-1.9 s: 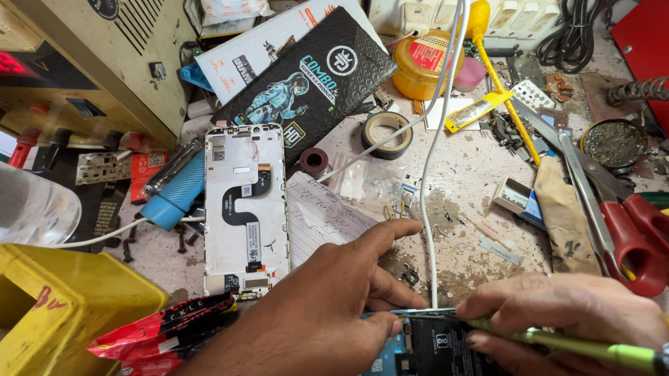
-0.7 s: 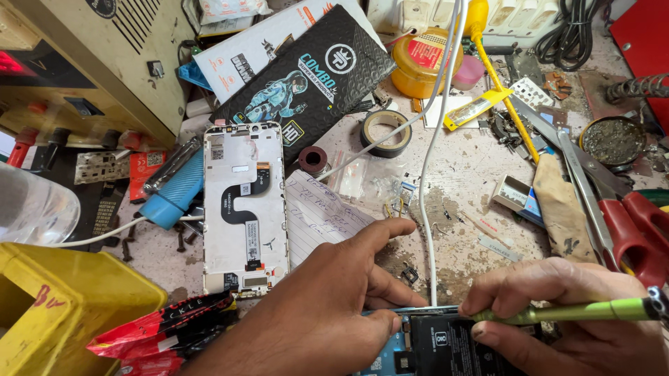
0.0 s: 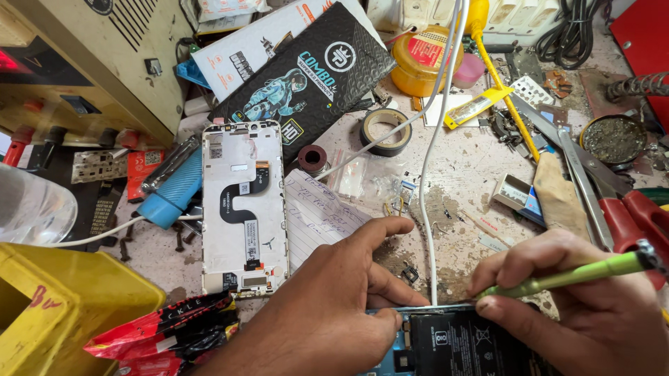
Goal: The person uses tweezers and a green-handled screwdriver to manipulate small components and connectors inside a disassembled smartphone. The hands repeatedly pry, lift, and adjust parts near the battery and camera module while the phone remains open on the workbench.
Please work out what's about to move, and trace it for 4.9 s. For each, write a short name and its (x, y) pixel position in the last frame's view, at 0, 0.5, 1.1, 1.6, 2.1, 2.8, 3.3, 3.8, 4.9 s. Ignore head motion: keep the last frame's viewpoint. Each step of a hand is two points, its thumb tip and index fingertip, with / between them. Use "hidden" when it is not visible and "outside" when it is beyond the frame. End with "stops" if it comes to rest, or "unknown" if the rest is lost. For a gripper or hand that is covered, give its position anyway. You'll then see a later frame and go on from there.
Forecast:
green-handled screwdriver: (565, 278) (551, 299) (550, 305) (546, 328) (461, 337) (461, 337) (548, 285) (543, 289) (543, 294)
open blue smartphone with black battery: (447, 343) (447, 345) (446, 346) (441, 347) (431, 347) (431, 350) (448, 348) stops
left hand: (383, 330)/(407, 228) (381, 333)/(414, 226) (390, 321)/(415, 226) (390, 319)/(414, 228) (400, 321)/(410, 227) (407, 320)/(405, 229) (405, 330)/(416, 230) stops
right hand: (493, 307)/(509, 283) (476, 325)/(488, 309) (475, 333)/(486, 315) (459, 334)/(473, 315) outside/(462, 341) (480, 374)/(475, 346) (481, 316)/(494, 303) (471, 322)/(483, 306) (471, 326)/(483, 310)

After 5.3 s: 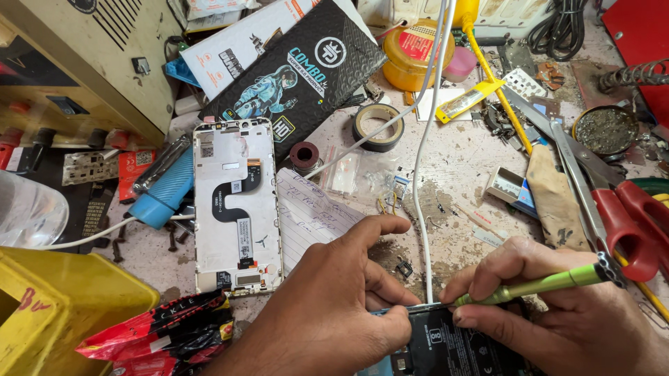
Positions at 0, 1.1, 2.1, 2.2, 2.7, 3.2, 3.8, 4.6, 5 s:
green-handled screwdriver: (537, 285) (532, 292) (534, 276) (533, 277) (531, 281) (521, 278) (516, 269) (513, 268) (511, 265)
left hand: (407, 324)/(405, 227) (397, 319)/(401, 228) (397, 322)/(403, 234) (397, 323)/(403, 233) (401, 320)/(401, 236) (407, 312)/(384, 236) (410, 321)/(387, 253) stops
right hand: (468, 319)/(479, 303) (465, 324)/(476, 305) (474, 315)/(481, 297) (471, 316)/(479, 298) (468, 318)/(476, 302) (460, 317)/(467, 299) (462, 309)/(468, 285) (464, 305)/(470, 280) (459, 303)/(467, 280)

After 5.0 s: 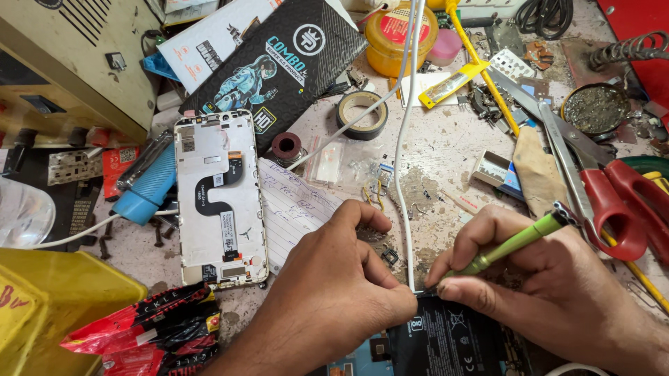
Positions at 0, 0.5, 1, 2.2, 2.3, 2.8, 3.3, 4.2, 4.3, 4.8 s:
green-handled screwdriver: (504, 249) (508, 256) (508, 265) (499, 250) (498, 248) (496, 247) (500, 248) stops
left hand: (404, 304)/(379, 237) (406, 306)/(381, 234) (403, 304)/(381, 237) (403, 308)/(378, 241) (404, 309)/(378, 242) (403, 306)/(378, 242) (402, 305)/(379, 241) (396, 302)/(374, 237) (387, 301)/(369, 236) (360, 309)/(366, 230)
right hand: (453, 288)/(460, 265) (456, 299)/(462, 275) (455, 306)/(462, 295) (449, 298)/(453, 279) (451, 296)/(453, 281) (449, 296)/(454, 291) (453, 297)/(457, 282) (446, 305)/(443, 283) (446, 303)/(443, 282) (449, 300)/(449, 279)

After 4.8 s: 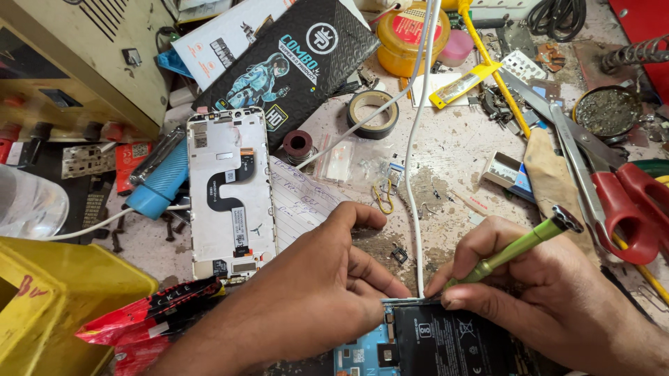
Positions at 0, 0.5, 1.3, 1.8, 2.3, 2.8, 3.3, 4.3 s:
left hand: (367, 307)/(374, 229) (359, 314)/(377, 227) (358, 315)/(389, 219) (361, 315)/(388, 214) (369, 317)/(383, 219) (395, 331)/(389, 219) (381, 326)/(396, 217) (404, 325)/(390, 243)

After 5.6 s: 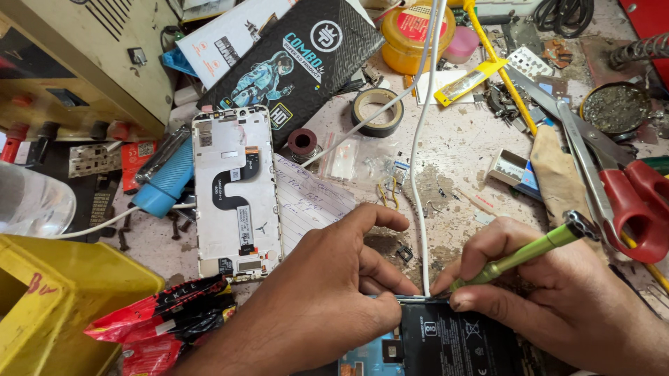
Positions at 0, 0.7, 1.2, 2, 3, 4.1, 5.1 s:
green-handled screwdriver: (520, 256) (515, 271) (513, 277) (510, 269) (501, 289) (519, 269) (511, 275)
open blue smartphone with black battery: (442, 338) (441, 339) (442, 339) (442, 337) (459, 315) (455, 311) (452, 315)
left hand: (400, 317)/(403, 230) (386, 317)/(399, 231) (386, 314)/(405, 229) (381, 306)/(400, 224) (421, 287)/(396, 122) (432, 287)/(429, 269) (426, 285)/(432, 272)
right hand: (465, 301)/(471, 279) (456, 307)/(458, 288) (453, 314)/(453, 301) (452, 308)/(455, 289) (499, 306)/(467, 264) (482, 287)/(471, 259) (472, 294)/(463, 270)

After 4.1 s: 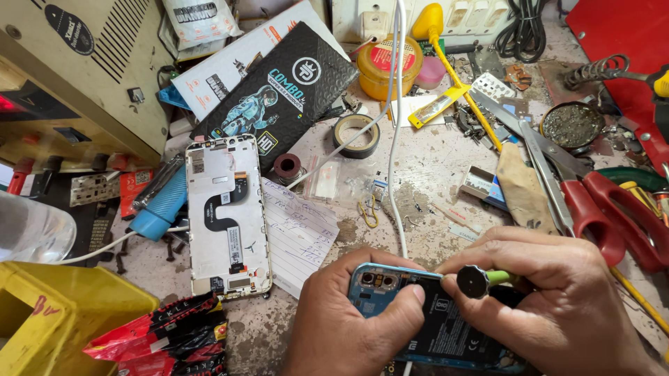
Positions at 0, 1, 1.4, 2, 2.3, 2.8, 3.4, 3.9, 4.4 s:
green-handled screwdriver: (495, 278) (489, 284) (489, 288) (490, 288) (488, 287) (486, 283) (485, 279) (484, 280) (501, 227)
left hand: (416, 299)/(414, 282) (411, 297)/(417, 285) (411, 298)/(415, 286) (412, 297)/(414, 288) (412, 295)/(414, 289) (411, 293)/(411, 289) (406, 286)/(414, 279) stops
right hand: (463, 297)/(451, 271) (453, 304)/(445, 282) (456, 306)/(446, 286) (451, 306)/(445, 288) (453, 306)/(445, 287) (458, 303)/(442, 280) (462, 299)/(454, 283) (463, 300)/(453, 282) (487, 253)/(467, 246)

